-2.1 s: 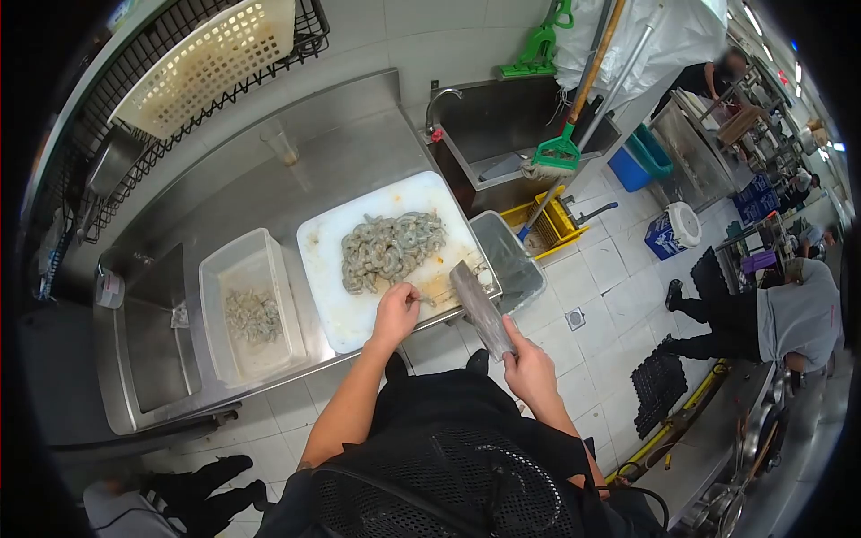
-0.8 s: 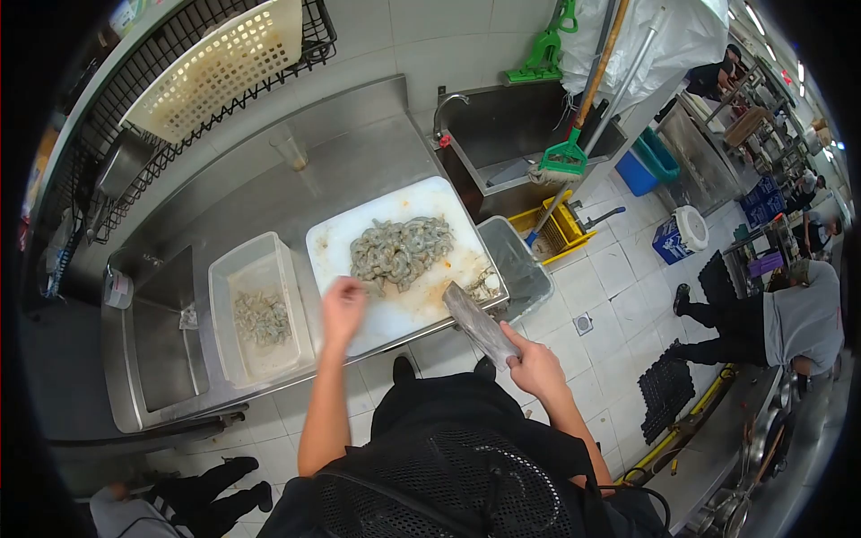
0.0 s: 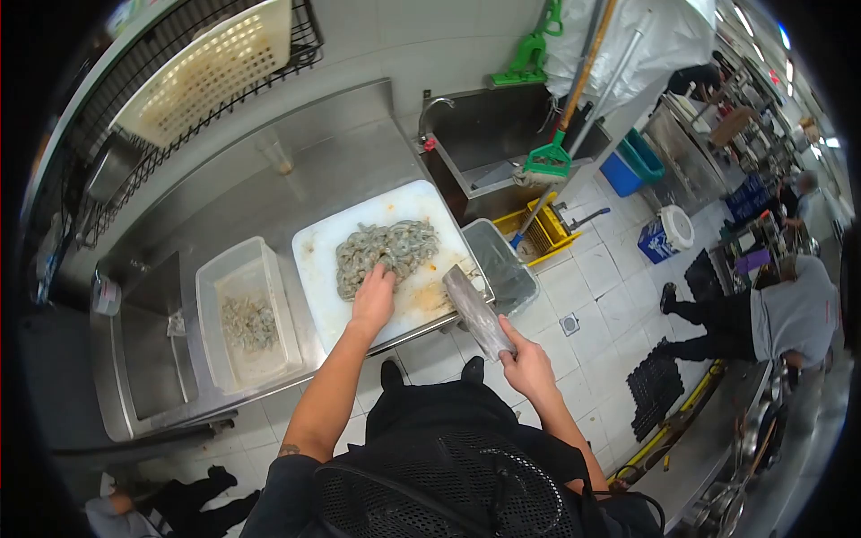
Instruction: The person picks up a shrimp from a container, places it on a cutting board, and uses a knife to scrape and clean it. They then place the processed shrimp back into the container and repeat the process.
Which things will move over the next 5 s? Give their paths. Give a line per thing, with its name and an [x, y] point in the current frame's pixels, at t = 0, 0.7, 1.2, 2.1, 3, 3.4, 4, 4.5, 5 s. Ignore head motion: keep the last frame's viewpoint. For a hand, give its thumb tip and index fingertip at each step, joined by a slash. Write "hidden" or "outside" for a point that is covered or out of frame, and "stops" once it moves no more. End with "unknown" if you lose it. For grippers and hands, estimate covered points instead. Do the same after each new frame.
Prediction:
steel cleaver with dark handle: [479, 315] [484, 329] [468, 318] [459, 315] [480, 338] [469, 334] [470, 336] [468, 329] [456, 329]
raw grey shrimp: [383, 266] [421, 296] [422, 296] [422, 299] [424, 291] [426, 297] [422, 300] [416, 308] [410, 311]
left hand: [388, 290]/[394, 280] [424, 298]/[423, 294] [420, 296]/[423, 292] [420, 297]/[425, 293] [417, 295]/[425, 285] [422, 302]/[425, 299] [418, 307]/[416, 303] [410, 312]/[408, 307] [404, 313]/[402, 309]
right hand: [505, 357]/[503, 319] [502, 364]/[505, 335] [488, 347]/[489, 318] [477, 344]/[480, 314] [498, 375]/[501, 342] [493, 373]/[490, 335] [495, 373]/[491, 334] [497, 367]/[490, 329] [489, 364]/[477, 327]

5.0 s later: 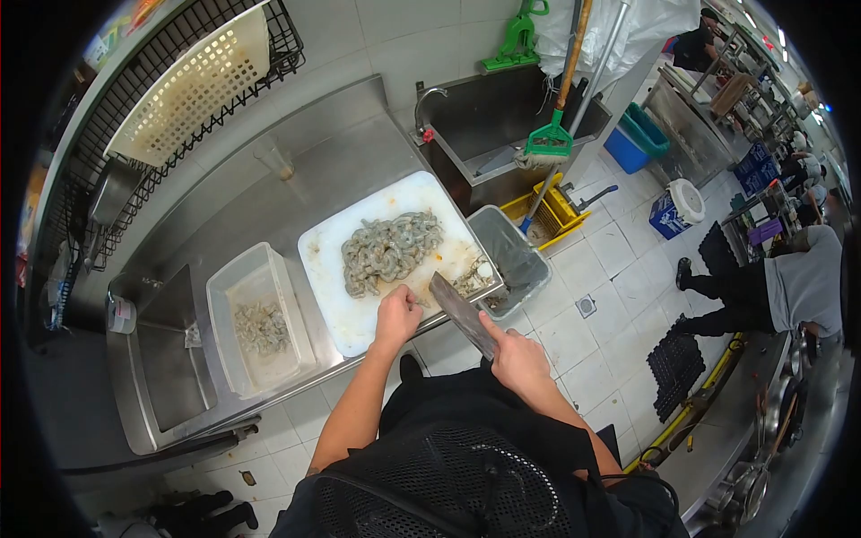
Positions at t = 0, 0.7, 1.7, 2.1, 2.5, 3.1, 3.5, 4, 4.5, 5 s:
steel cleaver with dark handle: [464, 317] [487, 301] [482, 313] [482, 314] [490, 307] [508, 302] [528, 310] [494, 293] [485, 308] [481, 303]
raw grey shrimp: [418, 303] [276, 311] [431, 289] [433, 289] [437, 287] [337, 288] hidden hidden hidden hidden
raw grey shrimp: hidden hidden hidden hidden hidden hidden hidden [380, 252] [434, 293] [440, 278]
left hand: [412, 305]/[410, 301] [293, 304]/[286, 300] [431, 292]/[433, 283] [433, 290]/[434, 283] [435, 295]/[435, 280] [339, 292]/[332, 280] [274, 327]/[265, 309] [388, 267]/[387, 255] [429, 292]/[430, 286] [439, 280]/[440, 279]
right hand: [499, 351]/[484, 314] [521, 343]/[511, 304] [509, 352]/[504, 313] [510, 351]/[504, 314] [515, 346]/[510, 308] [523, 340]/[529, 311] [541, 346]/[547, 318] [510, 338]/[519, 303] [505, 346]/[508, 310] [504, 338]/[503, 304]

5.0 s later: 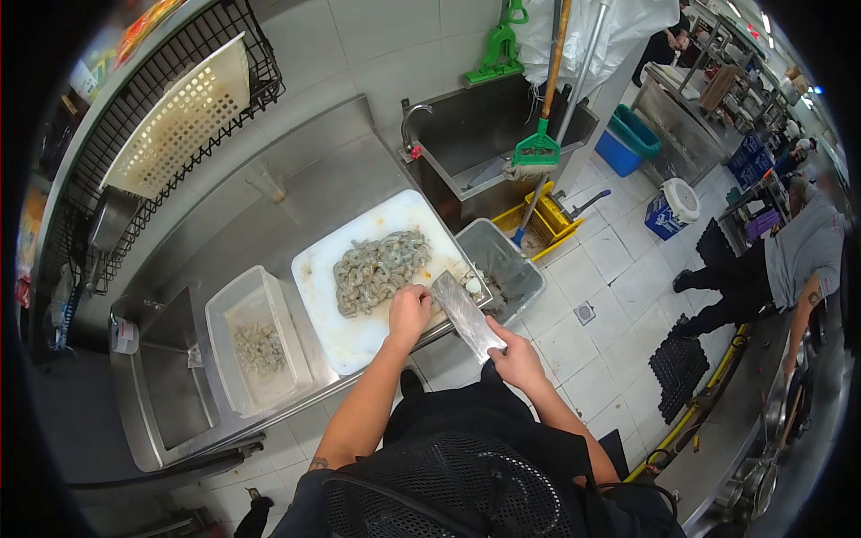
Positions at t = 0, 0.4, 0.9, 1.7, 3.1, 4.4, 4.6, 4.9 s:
steel cleaver with dark handle: [468, 319] [467, 318] [462, 323] [491, 335] [458, 330] stops
raw grey shrimp: [428, 296] [428, 296] [427, 297] [430, 294] [412, 313] [418, 310] [420, 311] [372, 310]
left hand: [427, 298]/[428, 297] [424, 296]/[427, 293] [421, 300]/[427, 296] [422, 300]/[430, 293] [410, 316]/[407, 313] [408, 314]/[405, 308] [416, 316]/[415, 313] [369, 317]/[367, 312]
right hand: [492, 352]/[489, 319] [490, 351]/[488, 318] [482, 359]/[483, 325] [511, 374]/[510, 340] [493, 364]/[481, 328] [494, 366]/[488, 331] [491, 368]/[484, 332] [488, 371]/[483, 336]

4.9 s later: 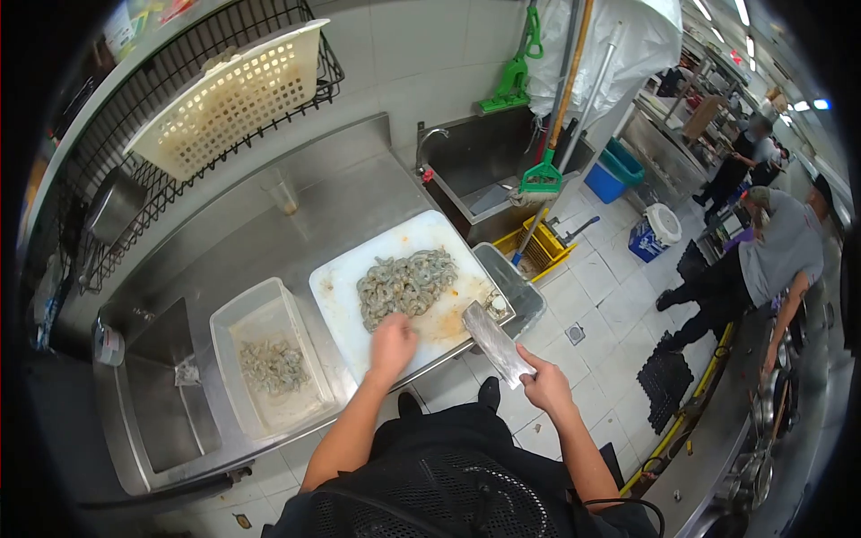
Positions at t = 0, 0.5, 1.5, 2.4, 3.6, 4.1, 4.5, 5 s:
steel cleaver with dark handle: [498, 346] [500, 349] [525, 348] [523, 346] [514, 342] [548, 358] [531, 329] [514, 341]
raw grey shrimp: [408, 325] [289, 361] hidden hidden hidden hidden hidden hidden
raw grey shrimp: hidden hidden [397, 315] [388, 320] [384, 348] [405, 338] [414, 338] [396, 348]
left hand: [405, 332]/[403, 327] [298, 362]/[292, 357] [408, 331]/[405, 318] [397, 321]/[395, 312] [392, 346]/[391, 338] [413, 338]/[413, 329] [422, 338]/[422, 330] [404, 347]/[404, 339]
right hand: [525, 380]/[519, 348] [503, 401]/[508, 375] [538, 393]/[538, 386] [523, 391]/[522, 384] [529, 387]/[526, 361] [546, 408]/[544, 388] [528, 387]/[538, 358] [532, 380]/[526, 359]

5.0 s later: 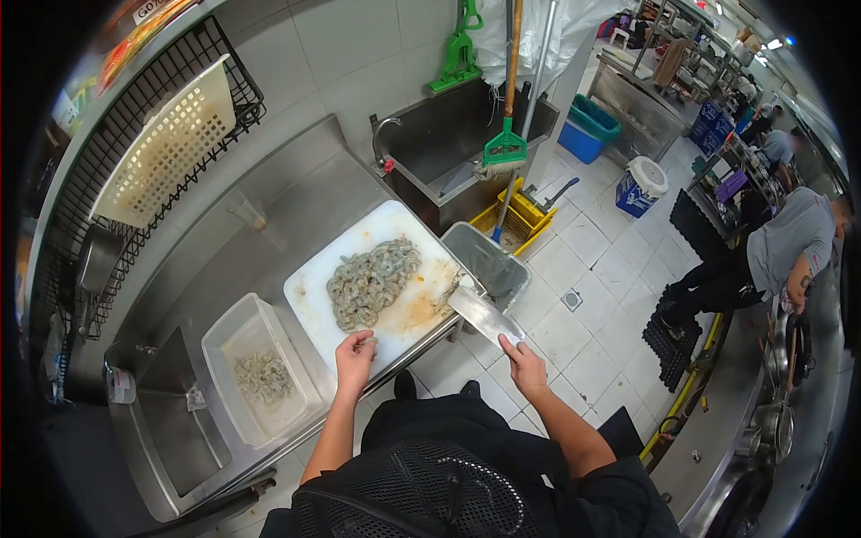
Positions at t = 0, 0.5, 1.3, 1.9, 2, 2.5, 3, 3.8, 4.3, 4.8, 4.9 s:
steel cleaver with dark handle: [487, 319] [525, 337] [490, 305] [514, 330] [511, 323] [491, 309] [514, 338] [458, 341] [447, 335] stops
raw grey shrimp: [366, 343] [375, 338] [374, 342] [381, 346] [385, 346] [375, 349] [378, 346] [405, 312] stops
left hand: [373, 341]/[373, 333] [386, 337]/[380, 328] [386, 342]/[382, 337] [391, 344]/[387, 339] [395, 344]/[390, 339] [386, 348]/[382, 343] [389, 344]/[385, 340] [405, 317]/[408, 312] stops
right hand: [512, 357]/[500, 336] [534, 381]/[528, 359] [520, 350]/[511, 328] [549, 369]/[536, 345] [544, 365]/[533, 342] [509, 330]/[504, 341] [533, 352]/[533, 368] [479, 373]/[476, 338] [471, 365]/[464, 331] [462, 362]/[458, 329] [462, 364]/[459, 330]

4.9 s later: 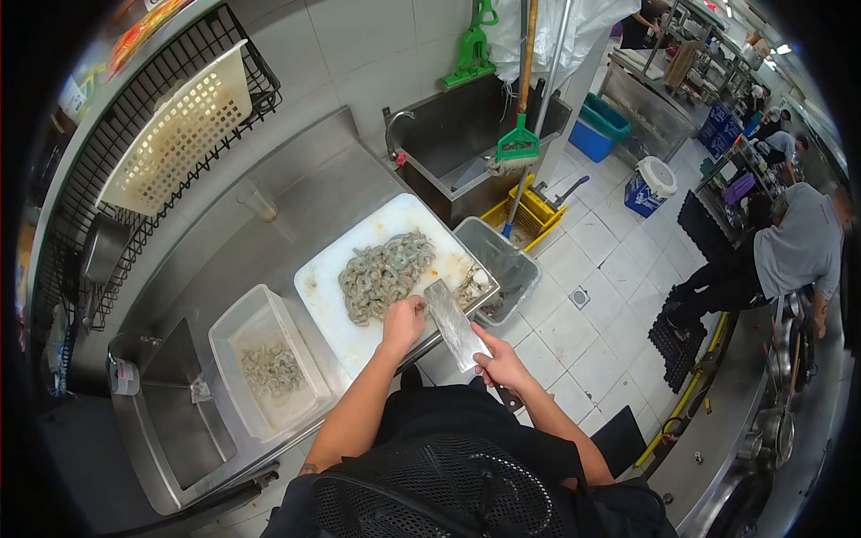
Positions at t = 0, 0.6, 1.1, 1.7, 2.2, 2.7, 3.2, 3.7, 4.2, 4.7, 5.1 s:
steel cleaver with dark handle: [457, 328] [489, 354] [489, 338] [477, 343] [473, 341] [473, 336] [472, 337] [469, 336] [472, 333] [477, 329] [478, 319]
raw grey shrimp: [421, 308] [418, 303] [422, 297] [431, 302] [428, 307] [426, 306] [404, 312] [306, 327] [407, 304] [433, 298] [439, 291]
left hand: [417, 309]/[424, 304] [415, 309]/[421, 300] [423, 304]/[424, 300] [432, 308]/[430, 303] [429, 311]/[427, 306] [428, 310]/[426, 306] [411, 312]/[408, 309] [316, 332]/[314, 322] [403, 310]/[409, 302] [434, 299]/[435, 293] [435, 293]/[437, 289]
right hand: [476, 359]/[473, 325] [506, 388]/[504, 352] [501, 389]/[504, 358] [491, 389]/[493, 355] [486, 389]/[490, 352] [486, 385]/[489, 348] [484, 385]/[489, 348] [484, 387]/[488, 348] [485, 384]/[492, 348] [491, 367]/[493, 351] [495, 355]/[493, 341]

